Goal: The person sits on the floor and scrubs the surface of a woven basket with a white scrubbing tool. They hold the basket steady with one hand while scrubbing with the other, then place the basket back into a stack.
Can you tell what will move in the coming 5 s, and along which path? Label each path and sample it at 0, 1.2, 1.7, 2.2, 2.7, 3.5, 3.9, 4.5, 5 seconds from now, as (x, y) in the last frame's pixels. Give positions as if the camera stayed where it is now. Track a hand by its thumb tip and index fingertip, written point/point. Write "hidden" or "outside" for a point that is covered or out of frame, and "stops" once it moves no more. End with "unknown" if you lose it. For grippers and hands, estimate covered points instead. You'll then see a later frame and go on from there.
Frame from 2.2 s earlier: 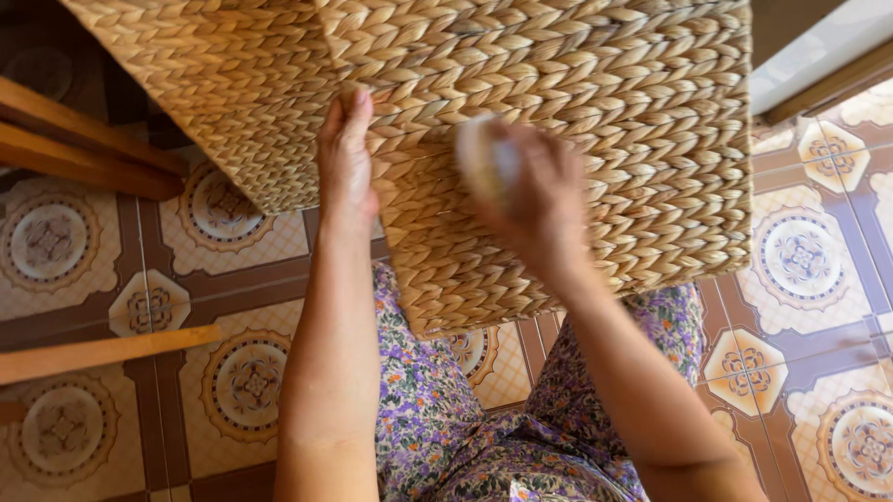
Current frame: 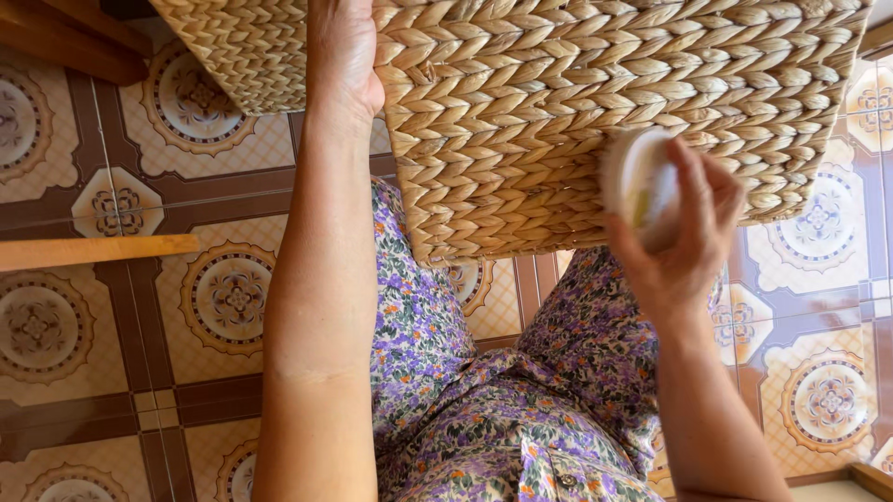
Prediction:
white oval scrubbing brush: (642, 190) outside (454, 1) outside outside outside (879, 139) (782, 191) (786, 199)
flat woven basket panel: (600, 63) outside outside outside outside outside (624, 14) (583, 70) (592, 97)
left hand: outside outside outside outside outside outside (334, 18)/(361, 7) (300, 13)/outside (348, 29)/(370, 14)
right hand: (638, 206)/(696, 163) outside (473, 58)/outside outside outside outside outside (792, 217)/(833, 185) (773, 203)/(836, 179)

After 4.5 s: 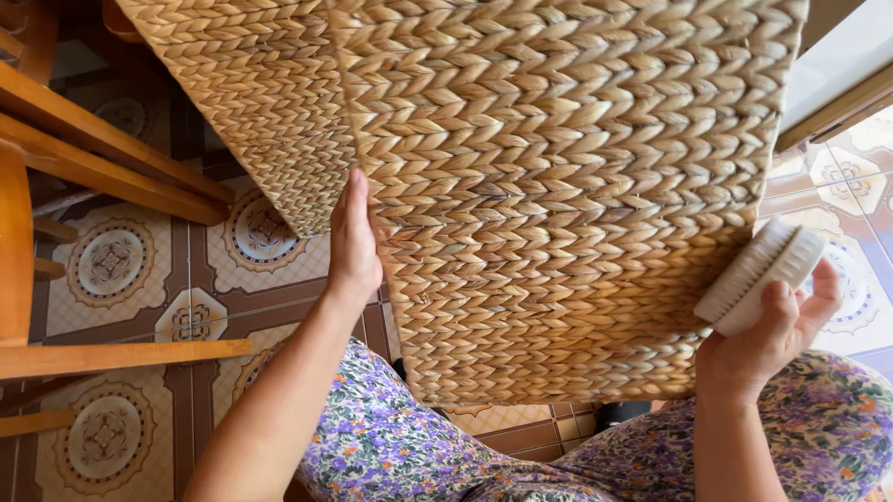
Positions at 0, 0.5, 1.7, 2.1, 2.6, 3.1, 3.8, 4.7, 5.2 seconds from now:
white oval scrubbing brush: (760, 276) (763, 282) (590, 238) (636, 236) (718, 224) (762, 199) (752, 228) (767, 217) (672, 224)
flat woven basket panel: (558, 195) (571, 212) (573, 212) (568, 206) (545, 223) (541, 215) (532, 215) (563, 163) (428, 138)
left hand: (357, 178)/(378, 159) (389, 183)/(405, 171) (392, 180)/(416, 180) (387, 182)/(412, 181) (391, 185)/(408, 174) (387, 189)/(404, 177) (384, 192)/(392, 178) (386, 122)/(411, 130) (258, 139)/(267, 132)
right hand: (773, 298)/(809, 268) (750, 286)/(803, 263) (547, 242)/(573, 199) (602, 239)/(642, 207) (675, 221)/(731, 197) (720, 202)/(808, 188) (778, 211)/(806, 183) (790, 225)/(795, 186) (696, 215)/(683, 192)

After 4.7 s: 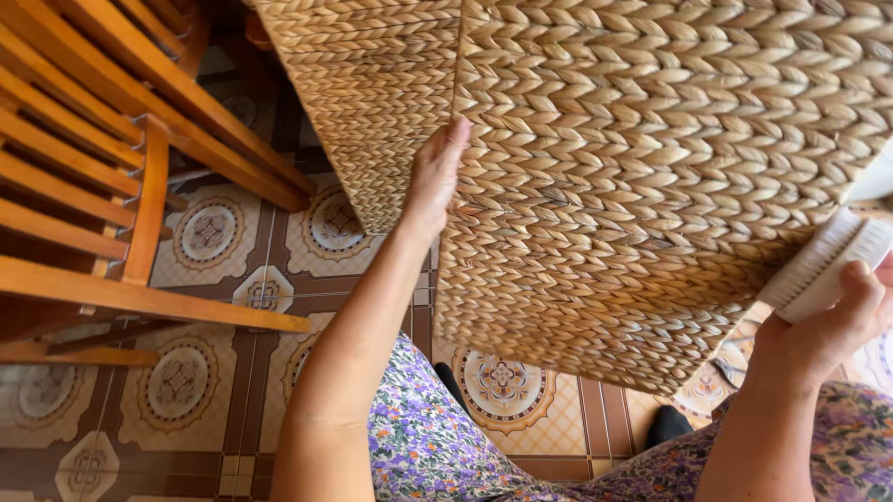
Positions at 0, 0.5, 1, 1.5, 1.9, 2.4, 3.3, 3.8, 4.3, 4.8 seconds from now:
white oval scrubbing brush: (829, 265) (725, 263) (712, 267) (703, 280) (695, 281) (669, 289) (675, 284) (785, 254) hidden hidden
flat woven basket panel: (621, 188) (497, 146) (413, 140) (425, 138) (428, 126) (428, 112) stops
flat woven basket panel: hidden (684, 90) (684, 90) (684, 90) (684, 90) (684, 90) (728, 130) (711, 156) (650, 245) (650, 268)
left hand: (462, 124)/(481, 136) (346, 127)/(353, 122) (292, 141)/(305, 132) (310, 139)/(307, 130) (325, 128)/(323, 122) (518, 73)/(514, 41) (632, 71)/(631, 88) (619, 97)/(620, 113) (521, 120)/(535, 137) (495, 154)/(506, 155)
right hand: (853, 276)/(863, 238) (752, 256)/(741, 233) (732, 257)/(731, 235) (722, 271)/(723, 249) (712, 271)/(715, 248) (688, 281)/(696, 260) (690, 275)/(702, 257) (799, 263)/(838, 239) unknown

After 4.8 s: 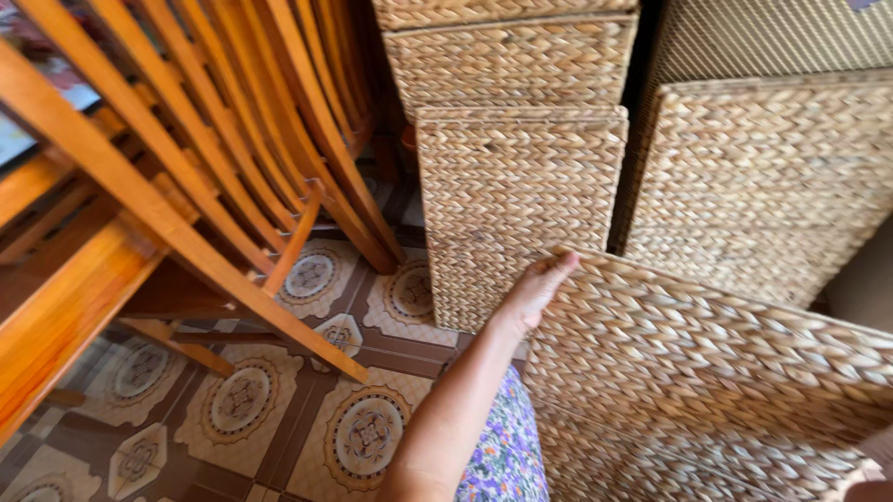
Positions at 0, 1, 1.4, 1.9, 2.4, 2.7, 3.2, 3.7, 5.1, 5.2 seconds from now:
white oval scrubbing brush: hidden (765, 375) (694, 336) (613, 305) (596, 301) (861, 388) outside (879, 425) (633, 333) (582, 314)
flat woven basket panel: (698, 404) (693, 420) (703, 428) (702, 432) (706, 437) (676, 418) (664, 409) (672, 409) (697, 417) (697, 418)
left hand: (570, 257)/(576, 259) (591, 260)/(621, 268) (598, 264)/(620, 272) (585, 249)/(631, 269) (583, 254)/(631, 271) (603, 268)/(619, 277) (596, 261)/(619, 259) (595, 262)/(615, 258) (586, 252)/(618, 268) (586, 250)/(618, 272)
right hand: outside (728, 368)/(825, 379) (675, 344)/(734, 330) (607, 337)/(654, 307) (583, 334)/(630, 302) (814, 372)/outside (883, 421)/outside (833, 412)/outside (600, 345)/(665, 330) (560, 341)/(613, 317)

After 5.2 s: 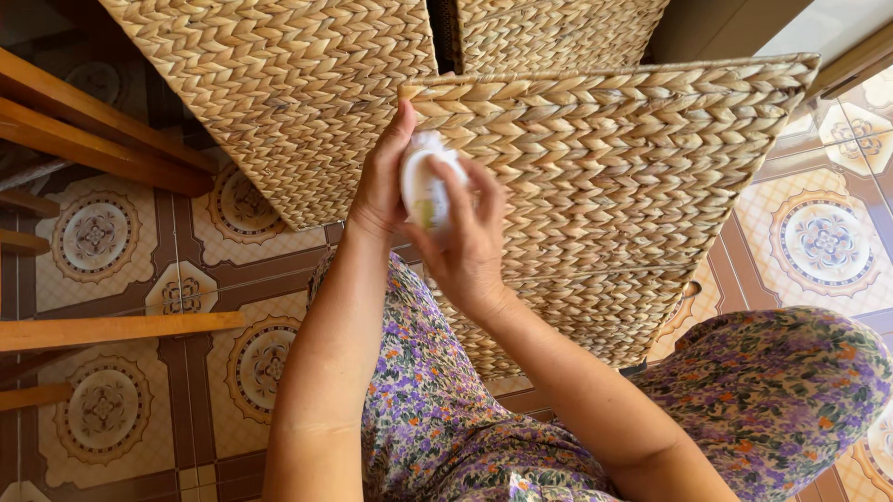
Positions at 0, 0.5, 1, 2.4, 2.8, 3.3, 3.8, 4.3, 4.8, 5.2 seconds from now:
white oval scrubbing brush: (431, 183) (490, 188) (601, 193) (697, 151) (626, 178) (614, 196) (567, 217) (521, 224) (503, 233) (641, 206)
flat woven basket panel: (586, 223) (578, 224) (575, 225) (569, 220) (561, 220) (560, 214) (560, 214) (558, 213) (564, 217) (566, 225)
left hand: (401, 102)/(454, 111) (403, 102)/(440, 94) (404, 107)/(443, 90) (435, 119)/(449, 104) (431, 118)/(446, 103) (432, 112)/(449, 97) (431, 114)/(446, 98) (424, 118)/(439, 100) (426, 118)/(446, 104) (428, 113)/(449, 101)
right hand: (426, 222)/(460, 170) (466, 222)/(515, 174) (554, 202)/(626, 173) (675, 156)/(744, 127) (624, 186)/(682, 161) (606, 207)/(663, 184) (550, 232)/(598, 208) (499, 248)/(538, 214) (483, 256)/(524, 220) (618, 208)/(682, 192)

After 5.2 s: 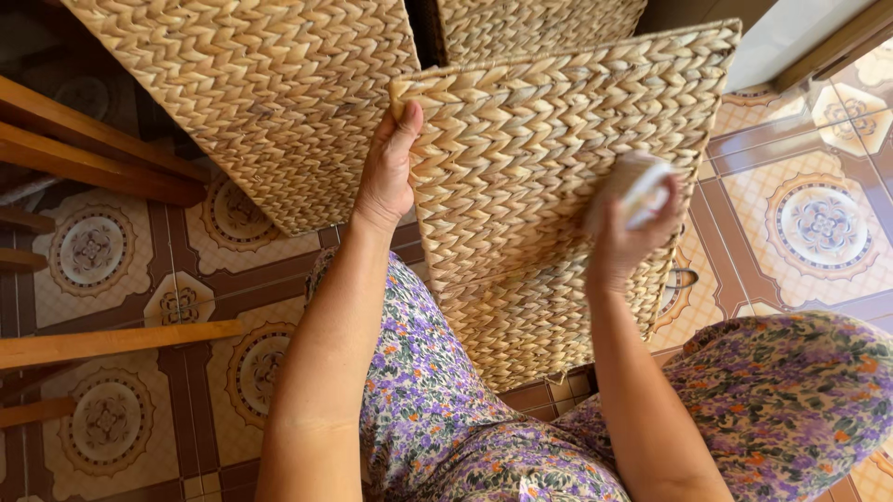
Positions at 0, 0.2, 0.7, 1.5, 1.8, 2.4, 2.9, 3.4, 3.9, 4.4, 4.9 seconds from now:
white oval scrubbing brush: (631, 194) (698, 195) (727, 195) (725, 187) (863, 161) (815, 197) (813, 203) (634, 193) (705, 191) (742, 176) (760, 212)
flat woven basket panel: (555, 216) (560, 219) (557, 216) (556, 196) (595, 161) (589, 175) (593, 181) (569, 183) (577, 188) (564, 193) (576, 185)
left hand: (412, 107)/(433, 94) (407, 110)/(432, 95) (432, 141)/(421, 118) (409, 120)/(429, 120) (372, 9)/outside (387, 25)/(411, 20) (414, 23)/(426, 15) (420, 41)/(411, 21) (432, 41)/(432, 26) (434, 43)/(441, 27) (438, 42)/(445, 25)
right hand: (608, 197)/(671, 178) (687, 192)/(748, 186) (752, 192)/(768, 175) (756, 183)/(764, 162) outside (863, 195)/(871, 155) (856, 201)/(874, 168) (604, 204)/(680, 177) (660, 194)/(750, 167) (686, 174)/(783, 151) (698, 208)/(793, 200)

